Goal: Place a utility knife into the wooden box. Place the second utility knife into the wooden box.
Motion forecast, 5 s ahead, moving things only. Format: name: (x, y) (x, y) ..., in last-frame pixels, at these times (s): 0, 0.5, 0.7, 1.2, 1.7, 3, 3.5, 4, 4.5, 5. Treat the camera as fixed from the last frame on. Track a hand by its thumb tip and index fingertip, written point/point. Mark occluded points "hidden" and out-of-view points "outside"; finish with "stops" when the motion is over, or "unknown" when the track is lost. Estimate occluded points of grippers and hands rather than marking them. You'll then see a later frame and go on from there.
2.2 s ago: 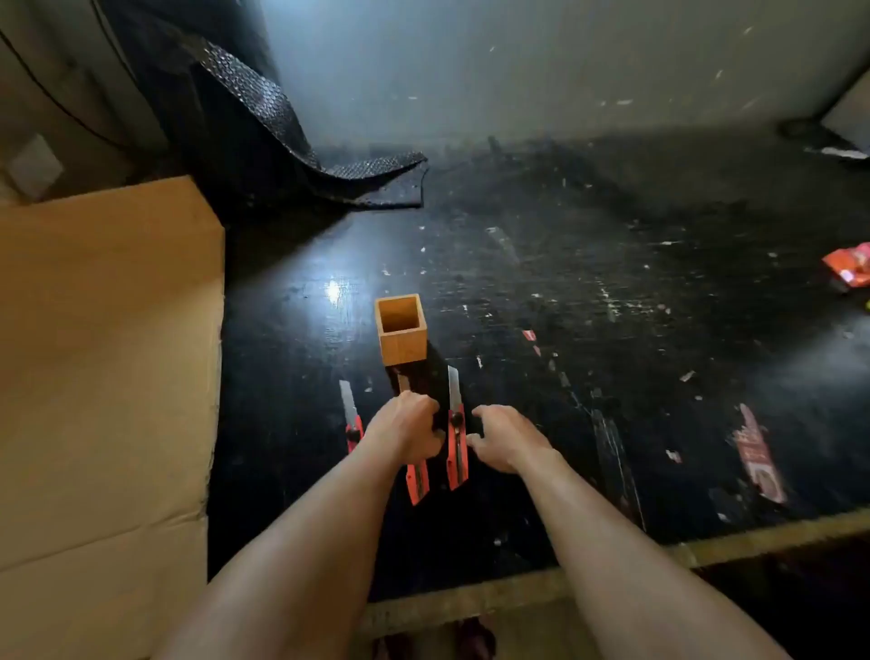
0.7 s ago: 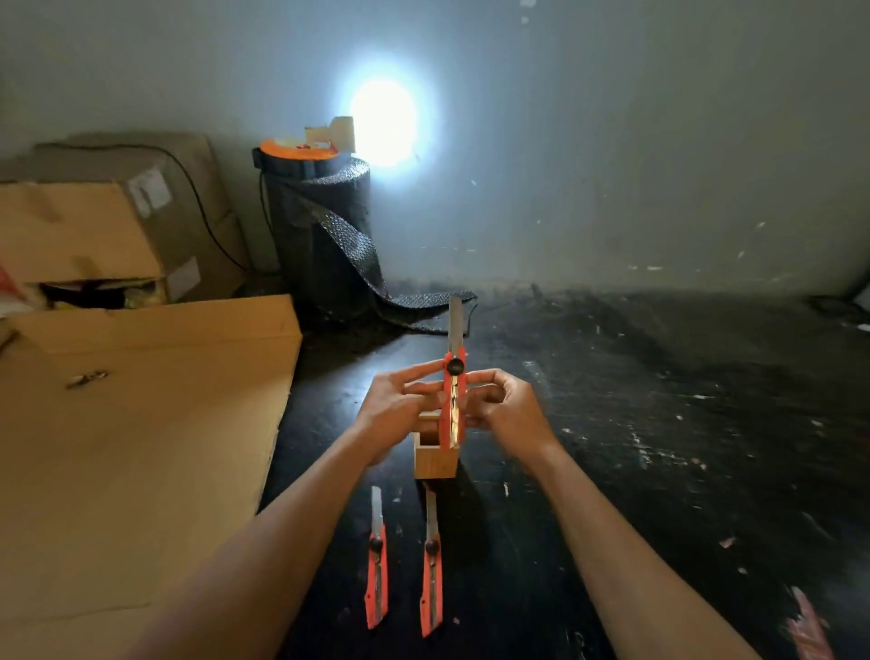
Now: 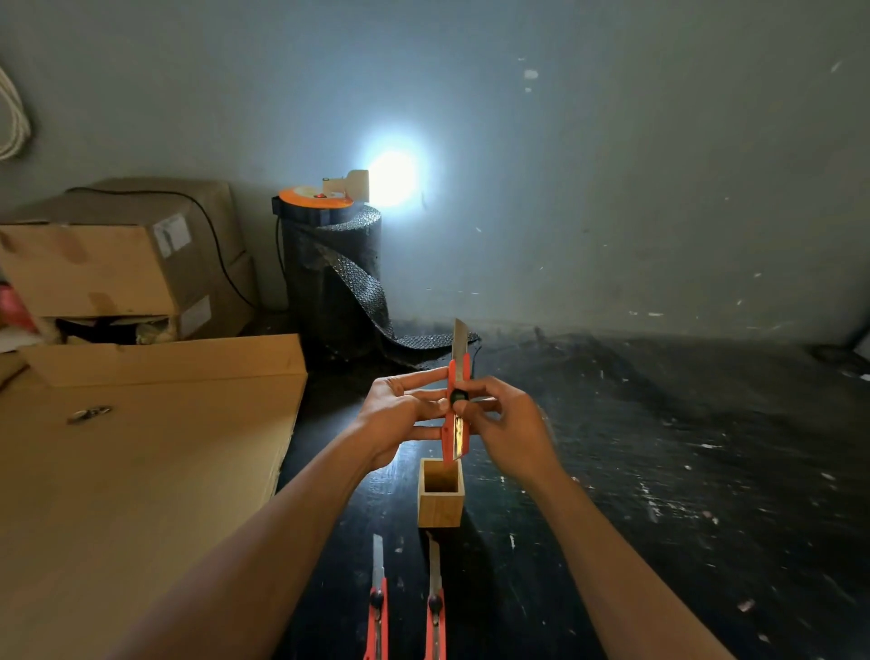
red utility knife: (458, 404) (460, 394) (462, 391) (463, 383) (462, 382) (451, 439) (449, 468) stops
red utility knife: (435, 621) (435, 621) (435, 621) (435, 621) (435, 621) (435, 621) (435, 621) (435, 621) (436, 626) (440, 586)
left hand: (447, 407)/(456, 377) (449, 393)/(456, 367) (451, 390)/(458, 361) (454, 384)/(458, 353) (452, 385)/(456, 353) (446, 481)/(421, 435) (445, 498)/(421, 449) (432, 519)/(406, 475) (440, 618)/(436, 611) (431, 587)/(435, 567)
right hand: (459, 397)/(454, 384) (456, 423)/(453, 411) (454, 422)/(461, 405) (462, 414)/(459, 395) (460, 412)/(463, 400) (456, 418)/(456, 416) (458, 454)/(453, 452) (467, 478)/(472, 462) (442, 621)/(440, 602) (443, 585)/(444, 563)

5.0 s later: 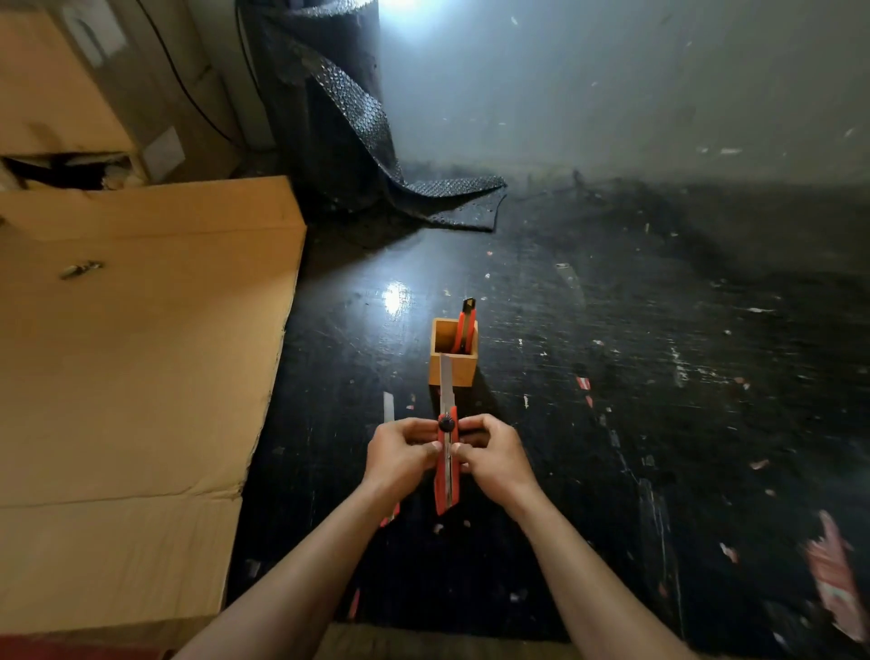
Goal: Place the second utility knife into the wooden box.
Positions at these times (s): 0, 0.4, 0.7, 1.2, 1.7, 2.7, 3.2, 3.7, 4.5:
red utility knife: (447, 449) (464, 345) (480, 295) (478, 262) (479, 244) (495, 219) (488, 223) (477, 266) (452, 318)
left hand: (439, 446)/(443, 429) (454, 349)/(464, 324) (465, 301)/(478, 269) (467, 268)/(477, 233) (466, 242)/(476, 208) (474, 214)/(478, 177) (470, 224)/(474, 185) (468, 270)/(472, 234) (447, 359)/(440, 325)
right hand: (450, 446)/(453, 426) (480, 337)/(479, 310) (490, 259)/(484, 240) (486, 284)/(478, 270) (481, 285)/(475, 270) (480, 264)/(499, 247) (477, 269)/(497, 261) (476, 253)/(484, 241) (460, 319)/(458, 314)

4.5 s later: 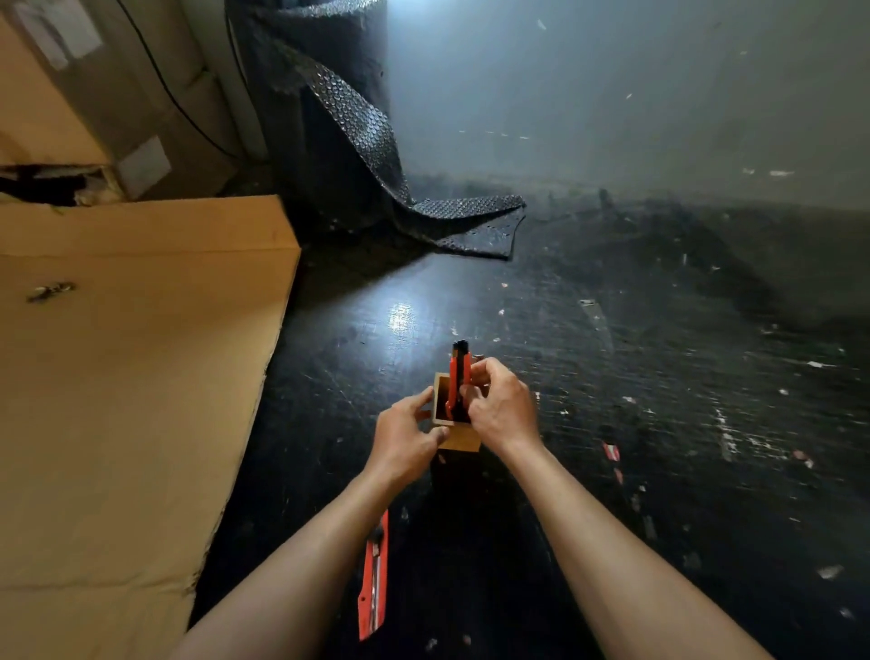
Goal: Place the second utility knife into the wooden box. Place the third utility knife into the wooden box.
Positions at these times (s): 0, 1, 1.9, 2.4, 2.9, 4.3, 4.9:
red utility knife: (374, 572) (372, 566) (374, 527) (435, 419) (500, 371) (502, 324) (504, 338)
left hand: (450, 430)/(444, 385) (385, 528)/(381, 491) (368, 546)/(376, 515) (410, 452)/(434, 380) (481, 394)/(500, 308) (476, 333)/(486, 254) (477, 367)/(488, 288)
right hand: (467, 383)/(466, 376) (404, 517)/(410, 494) (380, 556)/(380, 531) (445, 438)/(460, 401) (514, 358)/(492, 336) (473, 403)/(506, 387) (479, 416)/(522, 409)

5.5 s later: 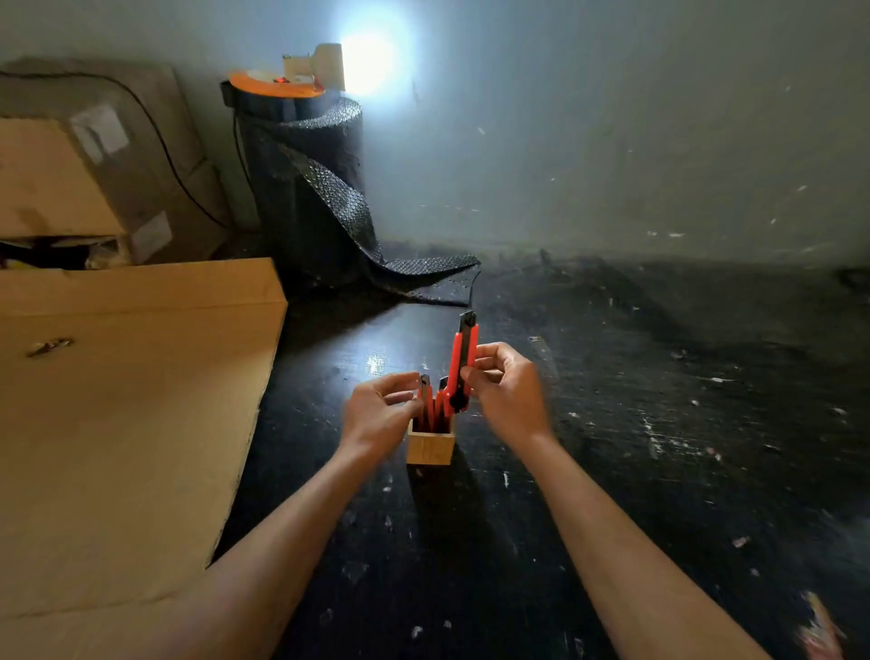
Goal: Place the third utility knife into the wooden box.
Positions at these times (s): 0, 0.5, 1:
red utility knife: (462, 362) (441, 403) (426, 412)
left hand: (430, 401)/(418, 374) (437, 433)/(412, 399) (432, 427)/(416, 400)
right hand: (466, 368)/(468, 358) (444, 404)/(442, 398) (450, 405)/(447, 404)

